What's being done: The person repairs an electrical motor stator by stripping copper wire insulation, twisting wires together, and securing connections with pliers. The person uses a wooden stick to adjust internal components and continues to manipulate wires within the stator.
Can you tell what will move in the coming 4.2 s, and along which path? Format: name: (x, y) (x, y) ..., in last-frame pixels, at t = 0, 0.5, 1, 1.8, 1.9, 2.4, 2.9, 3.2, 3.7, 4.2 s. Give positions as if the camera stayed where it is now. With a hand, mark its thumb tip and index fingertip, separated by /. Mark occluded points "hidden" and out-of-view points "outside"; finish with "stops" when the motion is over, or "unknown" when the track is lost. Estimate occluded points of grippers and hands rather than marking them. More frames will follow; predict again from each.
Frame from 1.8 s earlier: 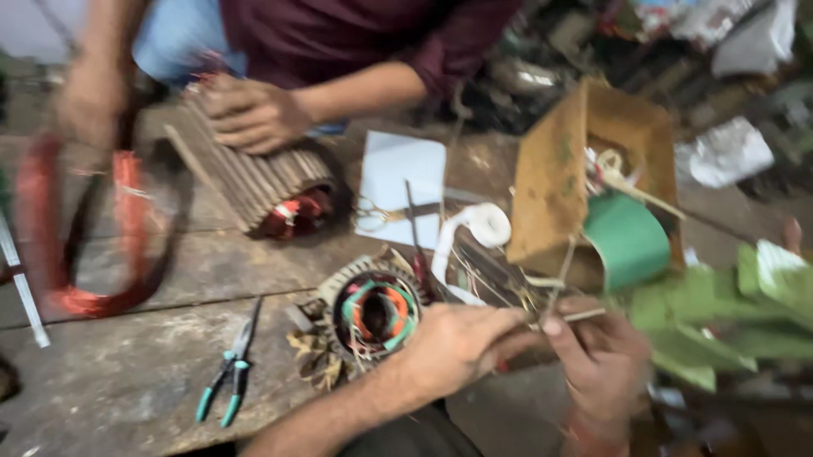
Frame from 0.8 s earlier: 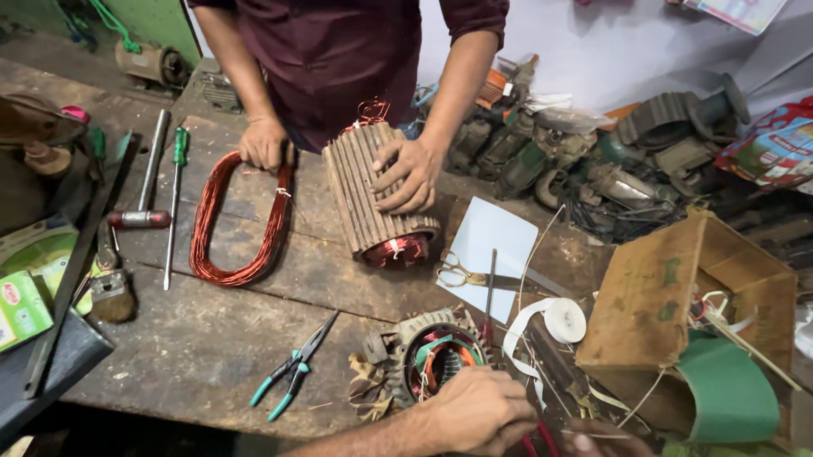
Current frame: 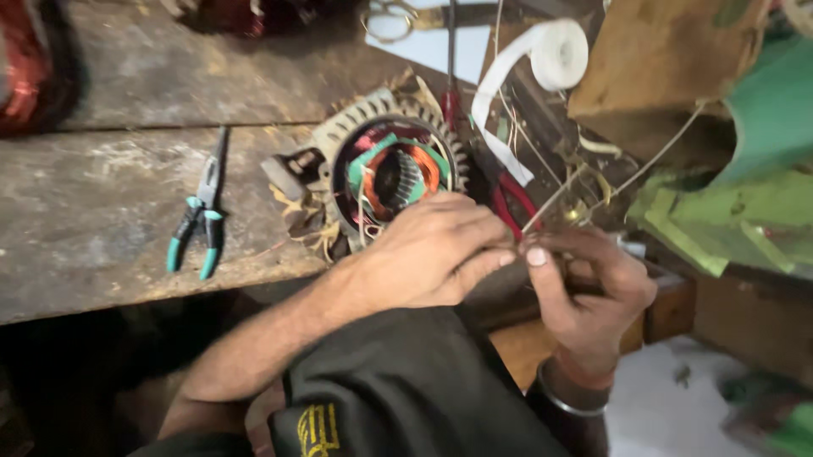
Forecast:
short thin cream insulation sleeve: (546, 207) (572, 236) (583, 244) (561, 270) (554, 273) (529, 284) (489, 245) (463, 215) (447, 203) hidden
left hand: (503, 265)/(498, 246) (504, 259)/(496, 248) (516, 259)/(530, 236) (518, 243)/(525, 232) (517, 241)/(525, 225) (502, 250)/(513, 242) (466, 225)/(470, 210) (418, 208)/(432, 170) (384, 226)/(376, 185) (455, 216)/(456, 191)
right hand: (539, 248)/(547, 239) (597, 230)/(572, 224) (571, 248)/(575, 245) (543, 267)/(555, 267) (533, 264)/(551, 262) (500, 262)/(516, 258) (471, 242)/(485, 227) (473, 217)/(473, 204) (457, 198)/(444, 191) (478, 200)/(470, 197)

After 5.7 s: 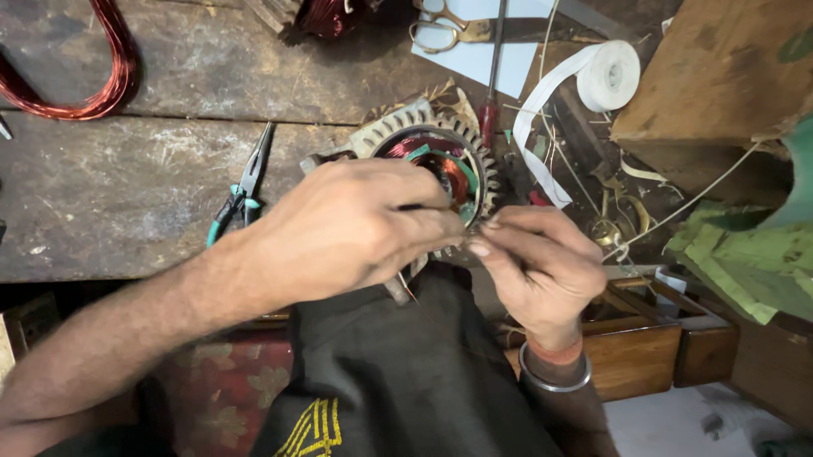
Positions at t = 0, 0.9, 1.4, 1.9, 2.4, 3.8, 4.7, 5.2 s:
short thin cream insulation sleeve: hidden (483, 222) (489, 240) (542, 334) (531, 279) (629, 271) (652, 322) (591, 337)
left hand: (432, 256)/(452, 226) (390, 249)/(414, 165) (410, 261)/(420, 238) (482, 420)/(519, 408) (618, 330)/(567, 301) (445, 220)/(441, 209) (397, 309)/(378, 302) (397, 272)/(388, 262)
right hand: (477, 235)/(493, 224) (509, 229)/(537, 199) (518, 234)/(516, 216) (539, 391)/(556, 359) (550, 315)/(558, 288) (639, 281)/(646, 272) (665, 291)/(658, 284) (599, 338)/(567, 323)

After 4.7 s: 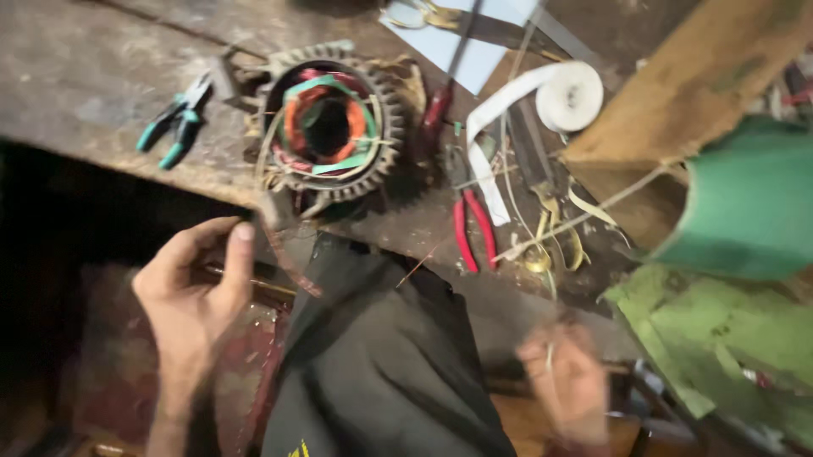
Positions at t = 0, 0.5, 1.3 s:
short thin cream insulation sleeve: (550, 362) (444, 329) hidden
left hand: (240, 226)/(229, 216) (260, 195)/(262, 188) (253, 192)/(269, 207)
right hand: (573, 333)/(567, 323) (451, 332)/(427, 309) unknown

